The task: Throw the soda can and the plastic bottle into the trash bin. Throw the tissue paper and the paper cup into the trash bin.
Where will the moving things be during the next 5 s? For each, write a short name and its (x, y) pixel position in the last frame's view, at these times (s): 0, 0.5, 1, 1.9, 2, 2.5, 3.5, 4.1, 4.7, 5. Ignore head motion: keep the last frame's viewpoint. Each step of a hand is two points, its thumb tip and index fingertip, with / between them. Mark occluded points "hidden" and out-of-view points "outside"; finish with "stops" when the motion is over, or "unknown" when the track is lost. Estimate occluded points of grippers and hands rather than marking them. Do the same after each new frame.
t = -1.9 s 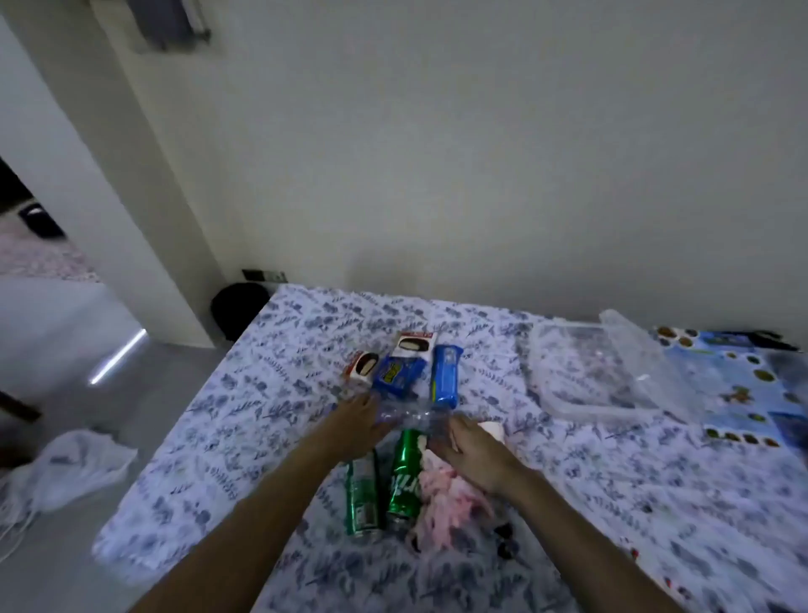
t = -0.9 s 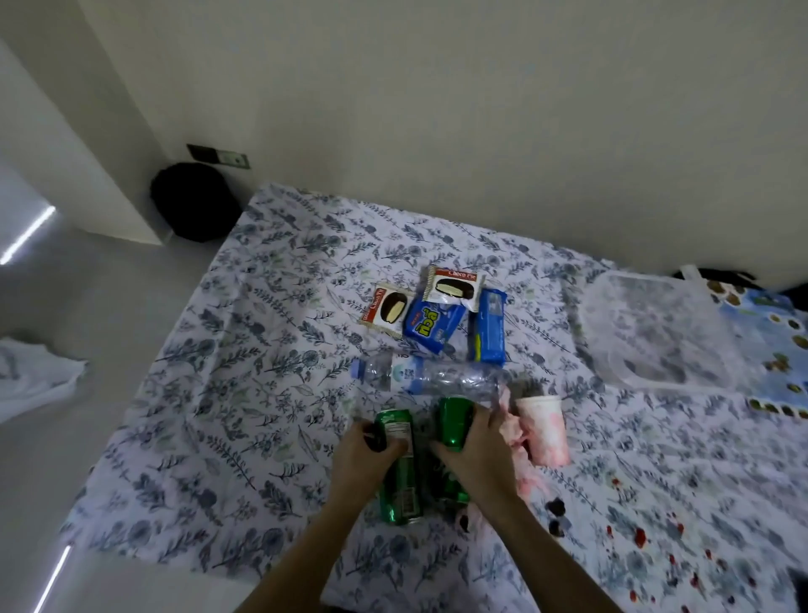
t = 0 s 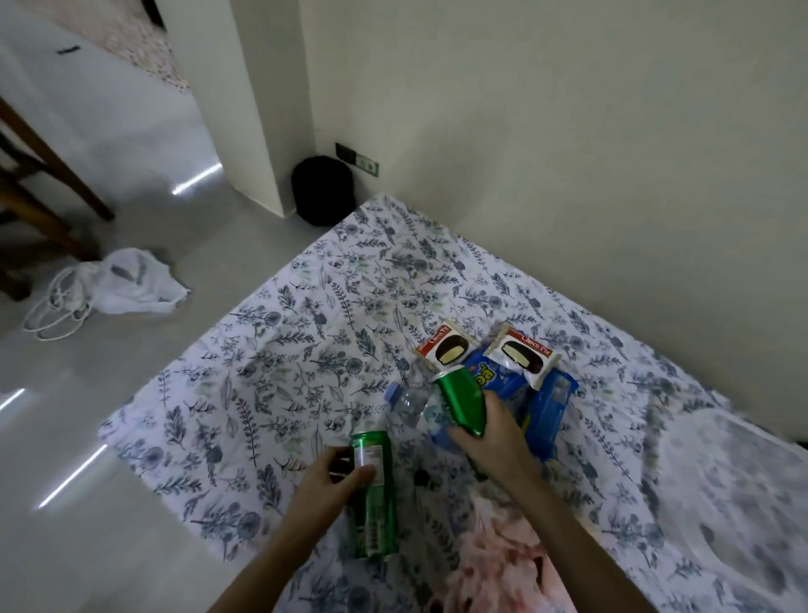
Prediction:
green soda can: (372, 494) (386, 501) (351, 459) (62, 282) (83, 289) (183, 353) hidden hidden hidden hidden
green soda can: (466, 409) (447, 463) (427, 430) (125, 274) (139, 274) (218, 341) hidden hidden hidden hidden
clear plastic bottle with blue cap: (432, 417) (421, 417) (400, 393) (73, 231) (100, 239) (212, 329) (253, 359) stops
left hand: (372, 463)/(364, 452) (382, 470)/(372, 457) (339, 431)/(336, 421) (96, 277)/(108, 279) (110, 282)/(119, 285) (201, 345)/(201, 348) (169, 307)/(180, 314) (322, 384)/(336, 378) outside/(516, 511) (512, 597)/(534, 533)
right hand: (441, 431)/(466, 405) (431, 491)/(465, 424) (389, 447)/(417, 409) (91, 282)/(145, 282) (100, 278)/(158, 284) (196, 340)/(245, 350) (168, 299)/(190, 292) (354, 462)/(384, 454) (571, 570)/(604, 557) (547, 544)/(598, 535)

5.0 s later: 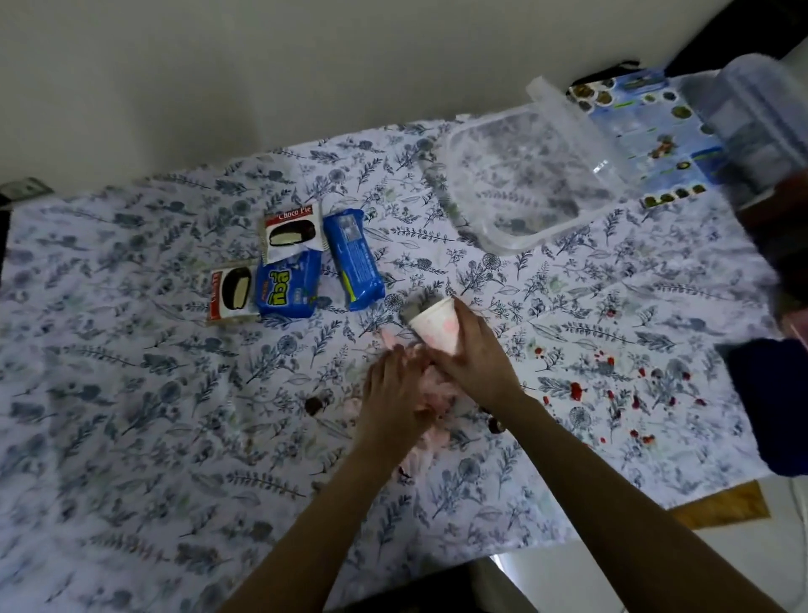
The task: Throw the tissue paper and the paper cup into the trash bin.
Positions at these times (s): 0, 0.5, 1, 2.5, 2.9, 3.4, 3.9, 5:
crumpled pink tissue paper: (429, 398) (374, 385) (390, 405) outside outside outside (111, 498) hidden
white and pink paper cup: (437, 327) (446, 326) (457, 337) outside outside (12, 521) (128, 480) (164, 495)
left hand: (438, 403)/(417, 348) (378, 378)/(385, 347) (395, 429)/(394, 398) outside outside outside (94, 497)/(97, 500) (126, 490)/(131, 483)
right hand: (425, 348)/(454, 303) (432, 345)/(459, 302) (447, 363)/(475, 315) outside outside outside/(31, 488) (106, 503)/(134, 470) (149, 471)/(168, 448)

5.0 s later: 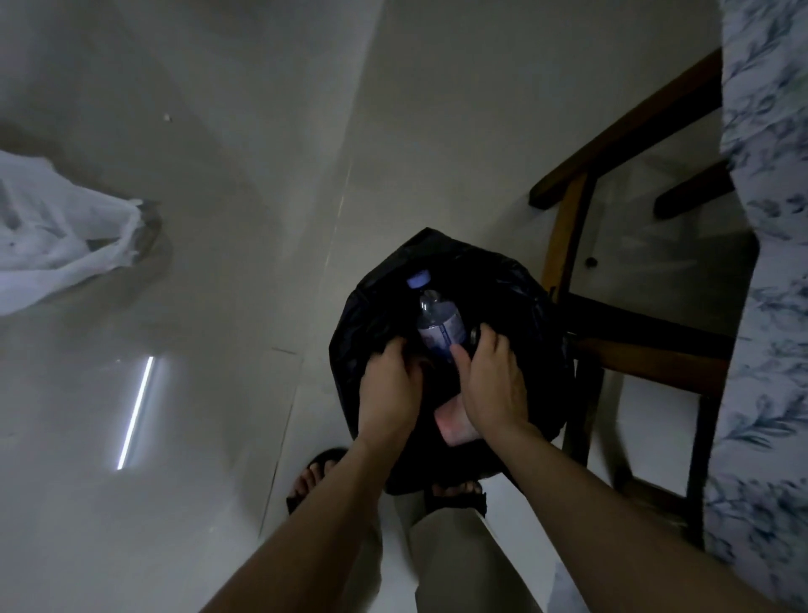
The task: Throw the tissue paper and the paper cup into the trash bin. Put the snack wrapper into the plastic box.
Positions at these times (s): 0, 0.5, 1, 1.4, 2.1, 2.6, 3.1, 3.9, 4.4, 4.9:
left hand: (409, 358)/(408, 346) (534, 293)/(514, 304) unknown
right hand: (454, 346)/(486, 321) (775, 372)/(749, 283) unknown

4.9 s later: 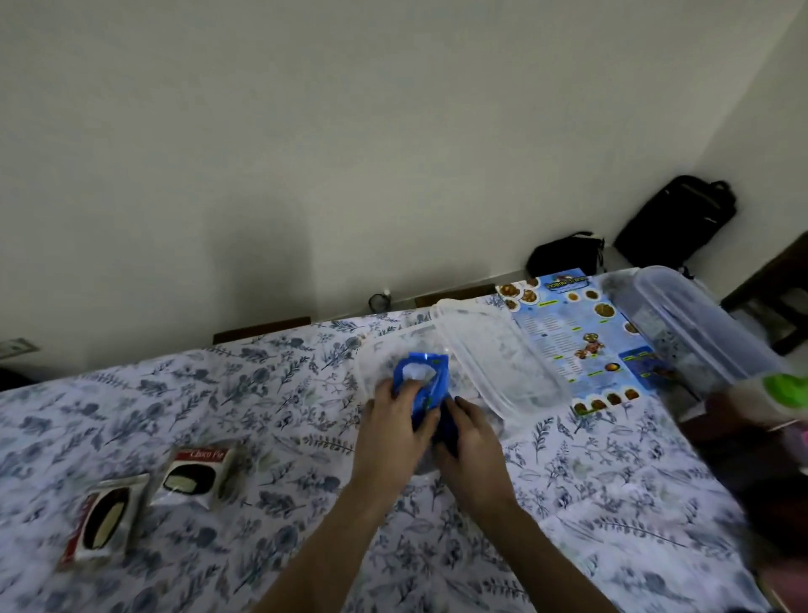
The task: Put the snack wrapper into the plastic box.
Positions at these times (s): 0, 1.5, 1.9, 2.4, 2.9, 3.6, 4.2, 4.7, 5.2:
Choco Pie packet: (104, 521) (108, 507) (162, 501) (388, 385) (420, 380) (457, 375) stops
Choco Pie packet: (193, 476) (175, 478) (197, 491) (429, 398) (444, 402) (468, 409) stops
clear plastic lid: (499, 358) (499, 358) (499, 358) (499, 358) (499, 358) (499, 359) (445, 381) (432, 389) (430, 388)
clear plastic box: (423, 386) (423, 386) (423, 386) (423, 386) (423, 386) (423, 386) (442, 394) (435, 404) (433, 400)
left hand: (436, 402)/(422, 374) (133, 532)/(121, 492) (159, 513)/(163, 482) (385, 396)/(391, 368) (467, 410)/(465, 382) (409, 437)/(377, 393) (339, 398)/(365, 393) (391, 402)/(359, 374) (393, 387)/(359, 358)
right hand: (436, 438)/(440, 395) (203, 508)/(179, 464) (234, 504)/(224, 460) (454, 434)/(455, 388) (479, 443)/(484, 438) (498, 416)/(519, 379) (395, 450)/(403, 411) (464, 382)/(483, 358) (465, 383)/(483, 345)

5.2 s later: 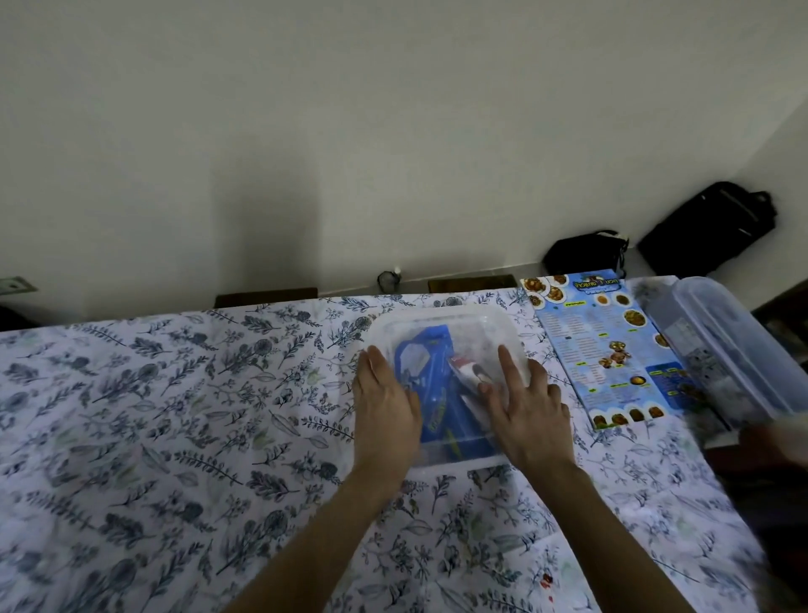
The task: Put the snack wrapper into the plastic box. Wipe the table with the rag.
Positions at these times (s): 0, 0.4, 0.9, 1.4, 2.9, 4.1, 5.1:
clear plastic lid: (444, 383) (447, 385) (445, 380) (451, 369) (435, 358) stops
clear plastic box: (444, 396) (447, 397) (445, 395) (449, 382) (431, 378) stops
left hand: (406, 380)/(372, 343) (406, 349)/(381, 310) (407, 346)/(381, 310) (439, 392)/(403, 345) outside/(641, 596) outside outside
right hand: (484, 384)/(507, 344) (470, 357)/(520, 326) (467, 351)/(517, 319) (493, 404)/(514, 369) outside outside outside

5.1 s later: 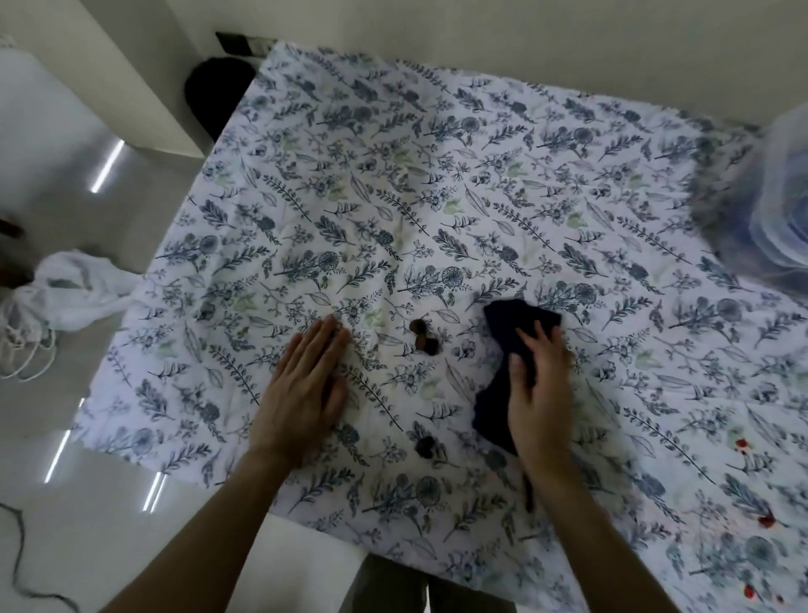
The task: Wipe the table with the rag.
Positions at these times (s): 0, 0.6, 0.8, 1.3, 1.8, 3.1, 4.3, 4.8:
dark blue rag: (511, 370) (481, 365) (407, 350) (513, 423) (429, 402) (421, 287) (367, 420) (309, 299)
small brown food scraps: (425, 341) (425, 341) (386, 337) (385, 346) (387, 347) (360, 304) (360, 304) (301, 304)
left hand: (343, 370)/(341, 325) (341, 375)/(334, 326) (337, 373)/(334, 327) (278, 355)/(286, 314) (276, 360)/(284, 316) (274, 357)/(281, 313) (197, 356)/(209, 312) (186, 335)/(182, 293)
right hand: (518, 350)/(523, 328) (479, 346)/(490, 335) (426, 334)/(435, 320) (549, 416)/(561, 403) (408, 400)/(441, 367) (405, 287)/(431, 264) (339, 409)/(396, 404) (285, 300)/(322, 275)

